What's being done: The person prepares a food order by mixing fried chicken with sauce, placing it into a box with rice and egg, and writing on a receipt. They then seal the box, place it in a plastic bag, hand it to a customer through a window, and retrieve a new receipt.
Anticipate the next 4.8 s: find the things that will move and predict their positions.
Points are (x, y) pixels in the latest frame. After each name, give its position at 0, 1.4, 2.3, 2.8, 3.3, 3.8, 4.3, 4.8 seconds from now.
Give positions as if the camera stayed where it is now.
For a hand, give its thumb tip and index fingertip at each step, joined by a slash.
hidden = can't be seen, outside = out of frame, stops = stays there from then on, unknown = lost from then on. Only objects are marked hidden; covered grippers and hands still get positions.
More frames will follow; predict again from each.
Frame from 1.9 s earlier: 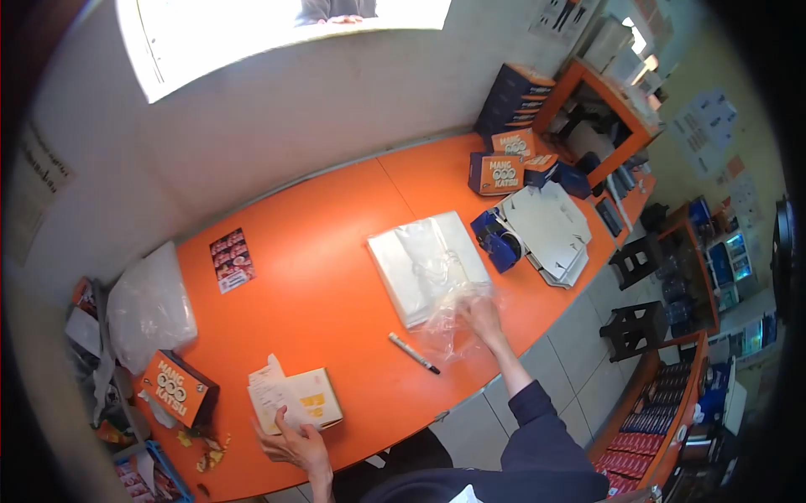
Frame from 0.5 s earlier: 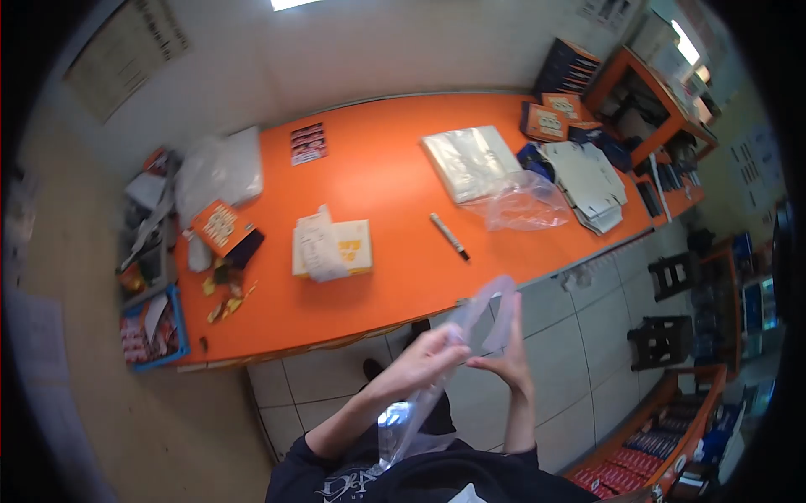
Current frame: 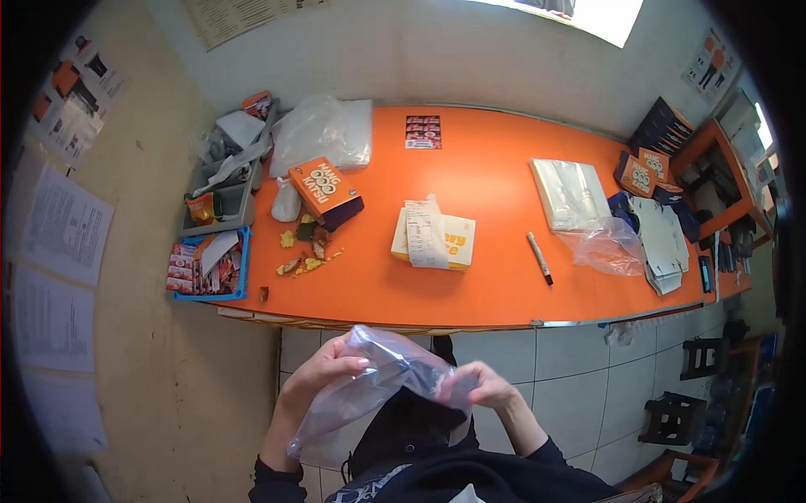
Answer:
white and yellow food box with receipt: (433, 238) (433, 238) (437, 253) (398, 389) (307, 334) (433, 341) (434, 275) (434, 275)
clear plastic carrier bag: (375, 384) (326, 374) (403, 340) (310, 404) (313, 374) (435, 343) (420, 270) (361, 216)
left hand: (368, 366)/(380, 337) (305, 431)/(289, 429) (420, 283)/(407, 286) (382, 434)/(383, 402) (396, 478)/(394, 465) (397, 306)/(416, 306) (423, 310)/(370, 282) (336, 207)/(345, 167)
right hand: (466, 388)/(450, 387) (375, 365)/(356, 350) (432, 244)/(429, 238) (381, 384)/(376, 383) (325, 344)/(297, 328) (452, 321)/(427, 323) (434, 287)/(423, 287) (289, 115)/(276, 121)

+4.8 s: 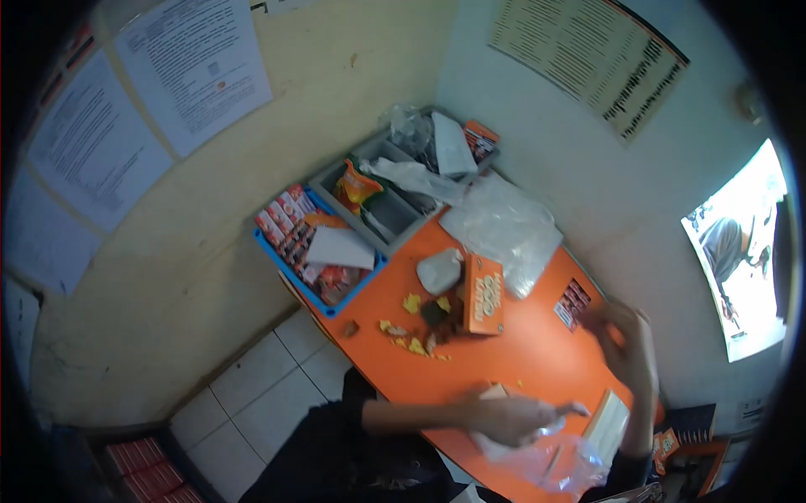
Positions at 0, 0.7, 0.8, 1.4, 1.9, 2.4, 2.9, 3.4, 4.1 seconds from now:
white and yellow food box with receipt: (506, 421) (506, 421) (506, 421) (506, 421) (506, 421) (506, 421) (506, 421) (511, 448) (497, 469)
clear plastic carrier bag: (539, 446) (548, 415) (550, 410) (558, 373) (530, 429) (526, 453) (507, 445) (551, 467) (544, 493)
left hand: (534, 429)/(566, 409) (364, 158)/(362, 149) (366, 157)/(366, 147) (442, 279)/(440, 218) (518, 433)/(546, 399) (503, 449)/(519, 436) (532, 455)/(551, 428) (598, 445)/(595, 453) (607, 425)/(594, 435)
right hand: (586, 333)/(574, 322) (389, 182)/(393, 182) (389, 177)/(394, 177) (678, 361)/(676, 324) (487, 421)/(484, 416) (544, 487)/(563, 478) (504, 425)/(521, 397) (679, 480)/(699, 456) (559, 495)/(582, 465)

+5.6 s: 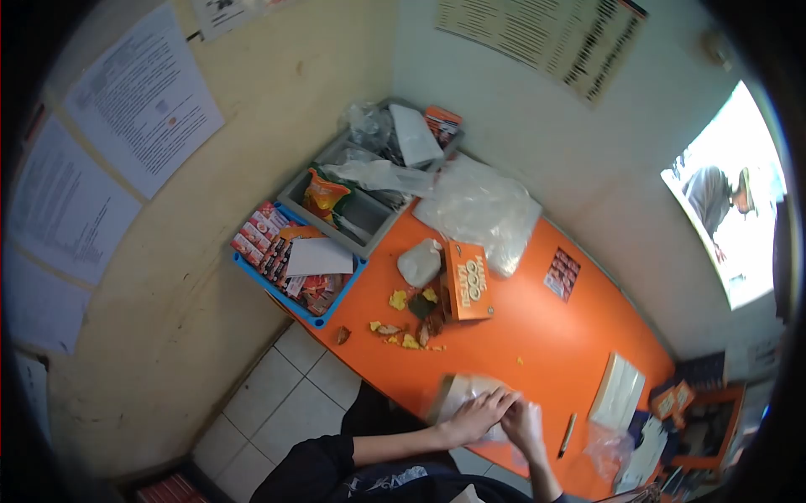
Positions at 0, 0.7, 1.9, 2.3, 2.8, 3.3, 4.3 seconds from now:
white and yellow food box with receipt: (466, 405) (466, 405) (466, 405) (466, 405) (466, 405) (466, 405) (457, 389)
clear plastic carrier bag: (485, 410) (504, 363) (508, 389) (501, 400) (505, 390) (501, 394) (492, 389)
thin orange bag tie: hidden (338, 201) (528, 411) (515, 423) (520, 413) (526, 410) hidden
left hand: (496, 413)/(513, 393) (469, 388)/(470, 382) (523, 410)/(512, 408) (518, 419)/(511, 411) (520, 409)/(519, 404) (523, 411)/(521, 407) (523, 403)/(527, 392)
right hand: (500, 408)/(504, 410) (333, 213)/(339, 212) (534, 418)/(535, 413) (514, 424)/(515, 426) (524, 418)/(523, 417) (532, 415)/(531, 409) (601, 449)/(592, 453)

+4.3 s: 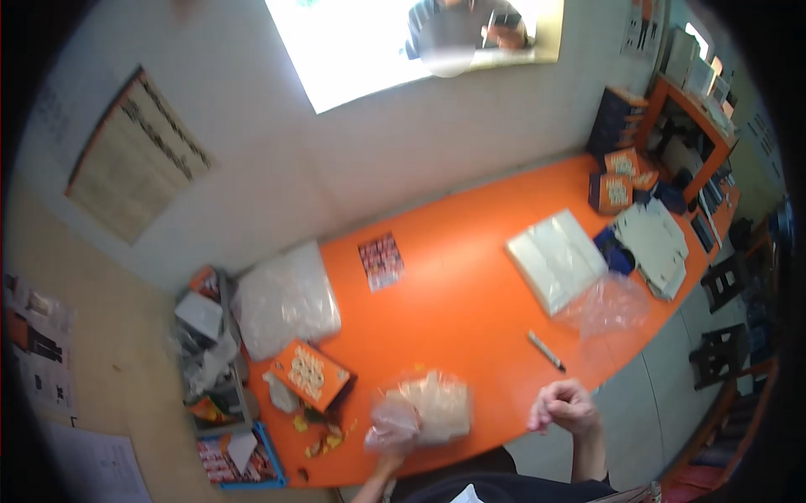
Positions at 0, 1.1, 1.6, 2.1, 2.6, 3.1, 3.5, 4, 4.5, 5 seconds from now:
white and yellow food box with receipt: (432, 409) (457, 46) hidden hidden hidden hidden hidden hidden hidden hidden
clear plastic carrier bag: (419, 411) (456, 41) hidden hidden hidden hidden hidden hidden hidden hidden
paper-wrapped rice ball: (281, 394) (281, 394) (281, 394) (279, 387) (275, 392) (281, 471) (280, 487) outside outside hidden
dark sauce packet: (313, 413) (313, 413) (313, 413) (313, 413) (313, 413) (313, 413) (312, 414) outside hidden hidden
left hand: (435, 411)/(430, 399) (421, 431)/(405, 426) (344, 452)/(326, 456) (297, 397)/(271, 367) (283, 400)/(262, 381) (255, 474)/(274, 457) (260, 493)/(268, 473) outside outside unknown
right hand: (528, 407)/(525, 414) (484, 42)/(475, 55) (352, 261)/(345, 237) (301, 390)/(292, 360) (300, 379)/(281, 356) (287, 363)/(296, 356) (276, 412)/(277, 407) (278, 417)/(277, 408) outside unknown

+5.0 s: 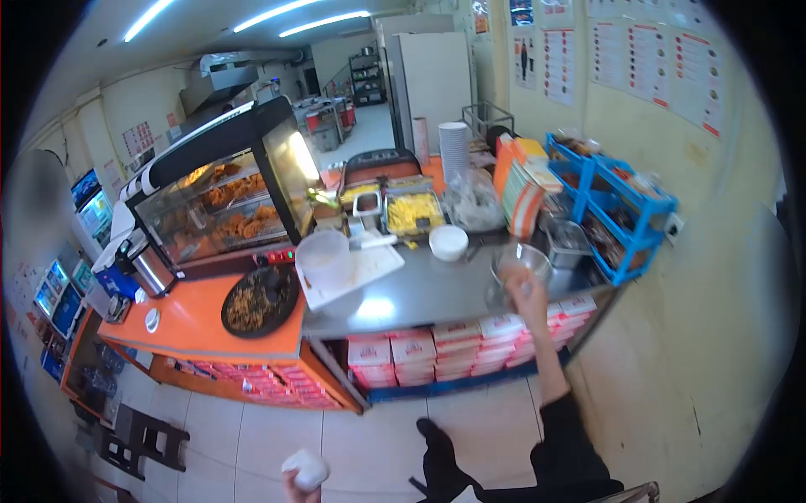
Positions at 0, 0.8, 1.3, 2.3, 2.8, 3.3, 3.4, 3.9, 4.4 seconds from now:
paper-wrapped rice ball: (305, 470) (307, 388) (310, 346) (122, 330) (99, 251) (111, 250) (111, 250) hidden hidden
dark sauce packet: (516, 277) (579, 130) hidden hidden hidden hidden hidden hidden hidden
left hand: (295, 467)/(297, 454) (308, 293)/(313, 297) (295, 339)/(297, 343) (87, 301)/(83, 298) (95, 255)/(93, 251) (101, 257)/(100, 251) (99, 257)/(97, 253) (126, 334)/(129, 327) (149, 343)/(153, 336)
right hand: (510, 286)/(516, 285) (576, 128)/(583, 122) (338, 293)/(332, 280) (115, 325)/(121, 329) (95, 251)/(101, 245) (104, 246)/(106, 243) (101, 257)/(103, 256) (125, 362)/(129, 363) (159, 407)/(166, 408)

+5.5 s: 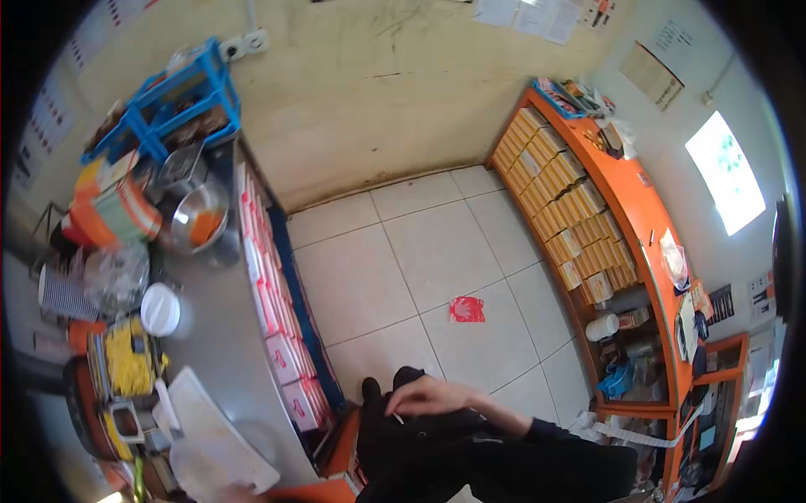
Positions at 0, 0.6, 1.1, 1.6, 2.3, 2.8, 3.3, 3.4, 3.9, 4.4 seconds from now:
orange Mang Katsu box: (611, 138) (611, 138) (611, 138) (611, 138) (621, 125) (553, 128) (535, 141) (540, 141) stops
fried chicken piece: hidden (600, 148) (600, 148) (600, 148) (600, 148) (600, 148) (600, 148) (600, 148) (603, 143) (552, 136)
left hand: (240, 457)/(233, 454) (535, 154)/(536, 152) (572, 114)/(568, 108) (610, 131)/(610, 129) (615, 117)/(614, 119) (556, 110)/(551, 119) (542, 132)/(534, 140) (547, 133)/(539, 140) stops
right hand: (404, 407)/(392, 405) (544, 137)/(536, 133) (565, 114)/(566, 117) (618, 118)/(612, 121) (634, 119)/(633, 120) (638, 181)/(639, 184) (603, 141)/(606, 143) (598, 136)/(601, 134) (599, 142)/(599, 139) (598, 132)/(595, 131)

